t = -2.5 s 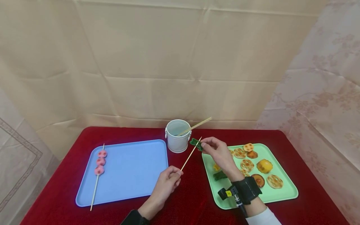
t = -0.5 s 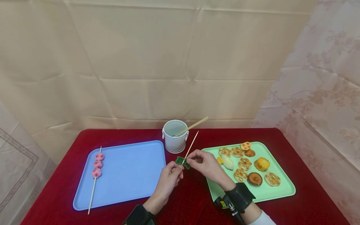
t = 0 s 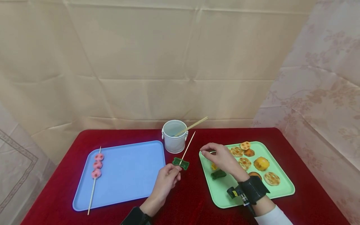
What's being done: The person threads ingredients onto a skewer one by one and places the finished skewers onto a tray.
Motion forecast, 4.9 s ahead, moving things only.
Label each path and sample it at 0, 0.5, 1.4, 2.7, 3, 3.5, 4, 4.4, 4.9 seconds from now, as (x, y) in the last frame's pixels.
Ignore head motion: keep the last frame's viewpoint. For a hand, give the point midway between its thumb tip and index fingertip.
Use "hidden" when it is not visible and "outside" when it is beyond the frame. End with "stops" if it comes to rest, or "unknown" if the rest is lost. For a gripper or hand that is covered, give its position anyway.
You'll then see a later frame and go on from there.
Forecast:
yellow pepper piece: (214, 166) (214, 166) hidden (201, 148) (201, 143) (201, 136) (200, 139) (198, 144) (193, 151)
right hand: (201, 152) (213, 157) unknown

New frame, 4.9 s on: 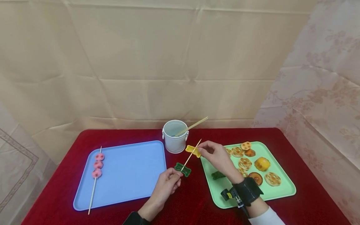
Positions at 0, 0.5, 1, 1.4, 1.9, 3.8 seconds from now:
yellow pepper piece: (193, 151) (189, 157) (187, 162) (186, 161) (184, 160) (183, 160)
green pepper piece: (218, 175) (218, 175) (218, 175) (218, 175) (218, 175) (212, 165)
right hand: (198, 150) (195, 156) (193, 160) (197, 156) (210, 158) (216, 163)

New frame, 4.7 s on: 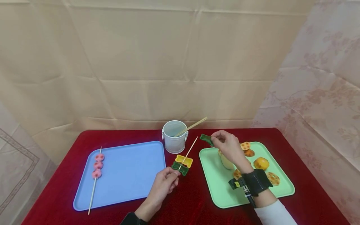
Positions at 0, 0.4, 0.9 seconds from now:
green pepper piece: (207, 139) (204, 137) (200, 136)
right hand: (212, 138) (209, 135) (205, 136)

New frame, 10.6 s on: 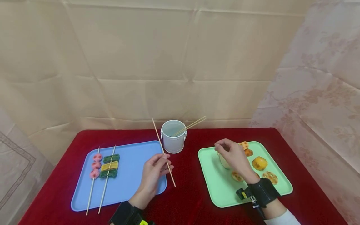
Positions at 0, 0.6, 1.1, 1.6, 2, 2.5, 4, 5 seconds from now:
bamboo skewer: (164, 153) (166, 159) (168, 161) (169, 162) (170, 161) (173, 163) (177, 168) (178, 169)
lotus root slice: (223, 152) (223, 152) (222, 151) (222, 149) (221, 144) (213, 141) (204, 140) (200, 142)
left hand: (169, 156) (168, 163) (170, 166) (170, 167) (170, 166) (172, 168) (176, 173) (178, 174)
right hand: (216, 145) (225, 144) (223, 150) (222, 149) (221, 144) (215, 139) (207, 137) (203, 139)

